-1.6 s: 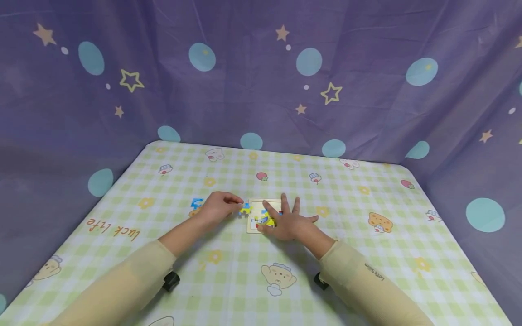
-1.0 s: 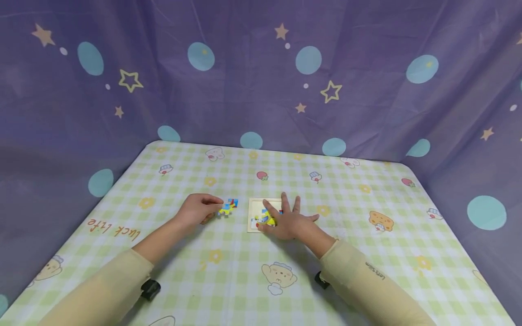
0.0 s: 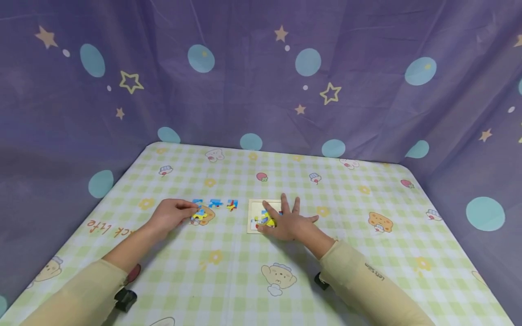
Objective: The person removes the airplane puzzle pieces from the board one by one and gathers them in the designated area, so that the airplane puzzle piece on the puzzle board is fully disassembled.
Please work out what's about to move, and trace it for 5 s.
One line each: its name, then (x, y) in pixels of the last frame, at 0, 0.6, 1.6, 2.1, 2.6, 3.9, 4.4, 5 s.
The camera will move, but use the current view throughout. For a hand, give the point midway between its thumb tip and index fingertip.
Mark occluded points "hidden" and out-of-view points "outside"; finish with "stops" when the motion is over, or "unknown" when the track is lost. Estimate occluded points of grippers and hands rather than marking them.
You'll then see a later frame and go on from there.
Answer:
left hand: (192, 208) (188, 208) (192, 205) (207, 207) (229, 206) (261, 210) stops

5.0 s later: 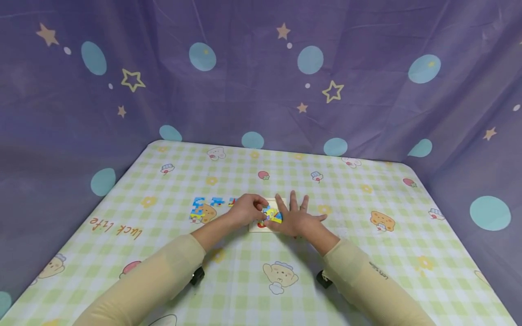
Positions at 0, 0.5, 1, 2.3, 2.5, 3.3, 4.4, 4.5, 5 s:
yellow airplane body puzzle piece: (270, 213) (271, 212) (269, 210) (240, 211) (235, 212) (218, 215) (213, 216) stops
left hand: (261, 213) (262, 209) (261, 204) (234, 206) (229, 207) (212, 210) (203, 202) (203, 201) (216, 200)

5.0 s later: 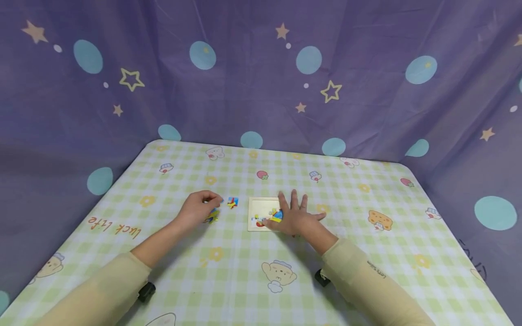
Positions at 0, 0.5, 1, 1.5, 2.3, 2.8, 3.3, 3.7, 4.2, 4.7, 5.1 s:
blue airplane wing puzzle piece: (277, 214) (277, 214) (277, 214) (277, 214) (277, 214) (278, 215) (278, 214) (277, 213) (271, 209) (261, 209) (251, 210)
left hand: (215, 199) (239, 200) (261, 206) (262, 213) (267, 213) (268, 215) (268, 211) (268, 210) (261, 205) (251, 204) (242, 205)

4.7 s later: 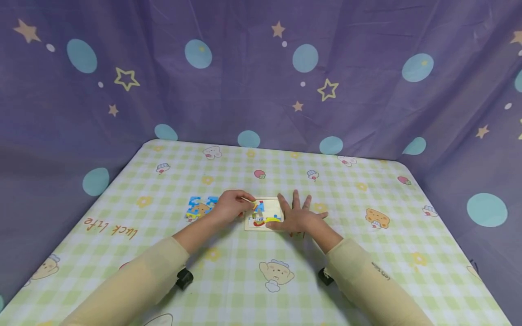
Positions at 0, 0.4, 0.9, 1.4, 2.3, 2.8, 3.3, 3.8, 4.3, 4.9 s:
blue airplane wing puzzle piece: (259, 208) (248, 209) (236, 212) (230, 215) stops
left hand: (249, 203) (239, 205) (226, 207) (222, 211) (225, 207) (237, 206) (248, 206) (249, 214) (249, 221) (248, 221)

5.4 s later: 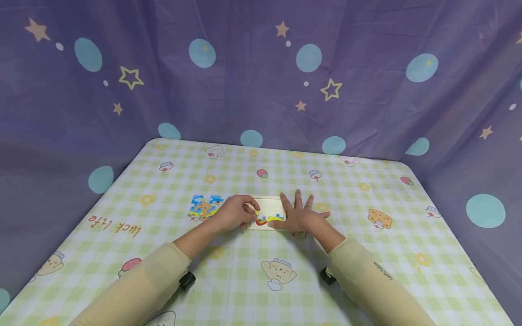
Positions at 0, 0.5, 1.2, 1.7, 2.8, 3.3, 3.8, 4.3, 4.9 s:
white and red corner puzzle piece: (257, 220) (256, 217) (251, 215) (236, 216) (210, 221) (197, 226) (190, 228) stops
left hand: (252, 215) (252, 212) (246, 208) (231, 208) (207, 213) (195, 216) (189, 219) (188, 217) (190, 214)

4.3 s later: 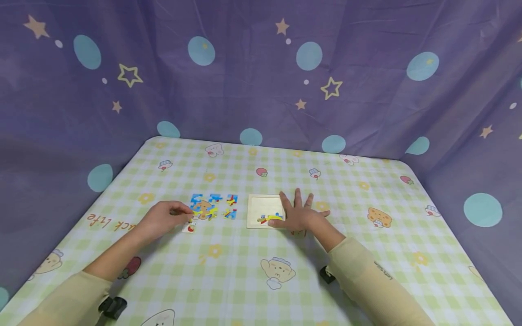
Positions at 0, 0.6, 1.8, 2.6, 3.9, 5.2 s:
left hand: (187, 215) (189, 213) (226, 211) (249, 208) (257, 222) (258, 217)

